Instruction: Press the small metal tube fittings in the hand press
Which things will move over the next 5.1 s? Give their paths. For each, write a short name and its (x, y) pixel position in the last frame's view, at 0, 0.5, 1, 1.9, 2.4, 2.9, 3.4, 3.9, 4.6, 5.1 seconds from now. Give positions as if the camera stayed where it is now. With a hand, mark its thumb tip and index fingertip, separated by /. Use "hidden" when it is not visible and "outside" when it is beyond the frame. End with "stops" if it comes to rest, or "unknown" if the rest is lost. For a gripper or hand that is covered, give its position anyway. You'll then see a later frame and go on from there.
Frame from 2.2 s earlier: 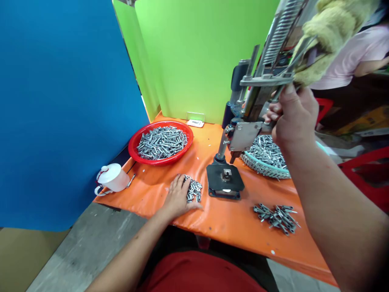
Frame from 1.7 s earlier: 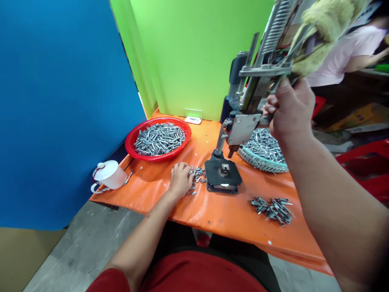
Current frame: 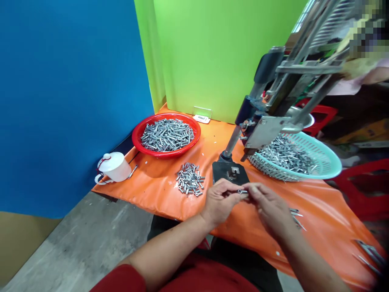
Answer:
small metal tube fitting: (238, 192) (239, 192) (231, 173) (234, 171) (232, 172) (239, 179) (233, 169) stops
thin metal pin: hidden hidden hidden hidden (289, 202) (248, 179) (241, 164) (239, 165) hidden hidden
left hand: (246, 193)/(243, 191) (245, 192)/(243, 191) (232, 179)/(231, 167) (233, 174)/(235, 167) (235, 176)/(235, 164) (243, 182)/(244, 182) (237, 171)/(237, 169) stops
right hand: (251, 187)/(245, 188) (247, 189)/(243, 189) (241, 175)/(239, 174) (302, 216)/(300, 212) (292, 206)/(293, 205) (247, 180)/(247, 178) (242, 166)/(242, 166) (240, 164)/(243, 167) unknown

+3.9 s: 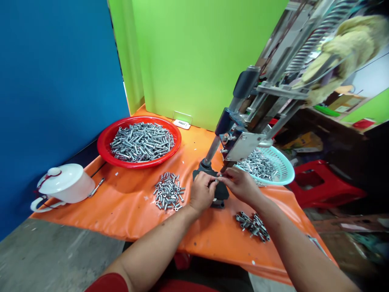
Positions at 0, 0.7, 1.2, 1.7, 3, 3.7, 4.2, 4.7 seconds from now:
press lever wrapped in yellow cloth: (337, 61) hidden hidden (306, 204) hidden (330, 73) stops
small metal tube fitting: (213, 180) (213, 180) (213, 181) (214, 181) (184, 176) (188, 189) (206, 189) (210, 179)
short metal sleeve: hidden hidden hidden hidden hidden (219, 188) (213, 188) (214, 178)
left hand: (216, 181)/(218, 180) (217, 179)/(219, 180) (217, 180)/(218, 179) (216, 184)/(214, 178) (190, 180)/(191, 179) (195, 190)/(191, 189) (216, 192)/(211, 190) (212, 183)/(212, 178)

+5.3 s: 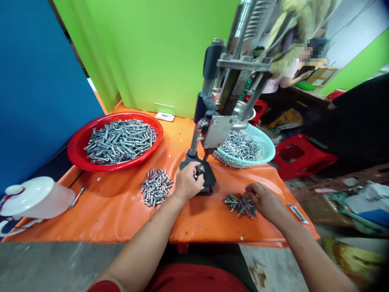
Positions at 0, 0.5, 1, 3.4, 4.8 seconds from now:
small metal tube fitting: (199, 170) (196, 171) (196, 171) (197, 171) (188, 164)
left hand: (201, 174)/(201, 165) (202, 170)/(202, 168) (201, 170)/(202, 168) (202, 168)/(203, 167) (191, 158)/(190, 162)
right hand: (246, 190)/(245, 190) (206, 162)/(207, 160) (204, 165)/(205, 162) unknown

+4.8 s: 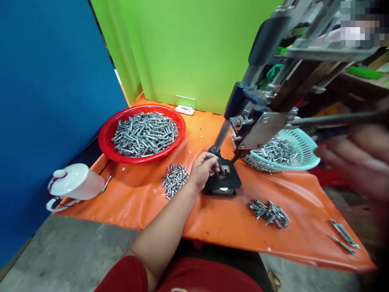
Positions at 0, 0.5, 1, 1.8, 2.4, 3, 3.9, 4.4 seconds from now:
small metal tube fitting: (214, 165) (181, 153) (191, 155) (218, 170) stops
short metal sleeve: hidden hidden (201, 182) (230, 170) (226, 170) hidden hidden hidden
left hand: (219, 158)/(216, 162) (187, 147)/(188, 148) (199, 152)/(199, 153) (232, 171)/(231, 174) (223, 177)/(225, 165) (223, 173)/(225, 166) (228, 172)/(228, 169) (228, 171)/(227, 170)

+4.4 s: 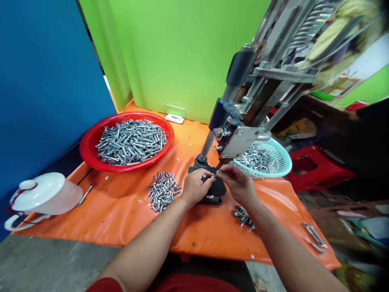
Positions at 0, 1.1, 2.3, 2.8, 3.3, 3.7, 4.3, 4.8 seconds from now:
press lever wrapped in yellow cloth: (340, 41) (340, 41) hidden (371, 195) (312, 211) (253, 183) (280, 214) (340, 43)
small metal tube fitting: (207, 177) (206, 177) (207, 178) (208, 178) (210, 177) (210, 178) (209, 178) (184, 168)
left hand: (214, 178)/(213, 177) (214, 178)/(214, 177) (214, 177)/(215, 178) (213, 177)/(215, 177) (213, 181)/(209, 176) (213, 181)/(210, 177) (218, 177)/(216, 182) (187, 160)/(188, 161)

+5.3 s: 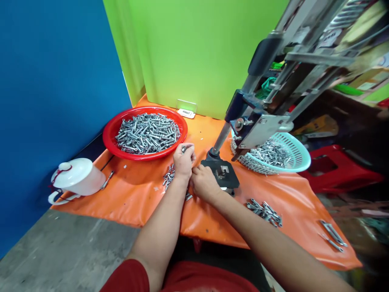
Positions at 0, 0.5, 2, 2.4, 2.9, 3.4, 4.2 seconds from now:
small metal tube fitting: (185, 149) (216, 167) (221, 168) (222, 169) (222, 169) (227, 176) (223, 169)
short metal sleeve: hidden (237, 172) (225, 167) (226, 168) (227, 167) hidden hidden
thin metal pin: hidden hidden hidden hidden (271, 196) (238, 173) (230, 163)
left hand: (194, 147)/(192, 146) (228, 166)/(226, 172) (222, 172)/(223, 165) (222, 173)/(223, 165) (226, 173)/(228, 165) (233, 176)/(234, 176) (228, 170)/(229, 166)
right hand: (191, 178)/(192, 178) (238, 177)/(237, 172) (246, 175)/(243, 172) (278, 209)/(276, 213) (271, 200)/(271, 198) (238, 175)/(237, 172) (232, 165)/(234, 168)

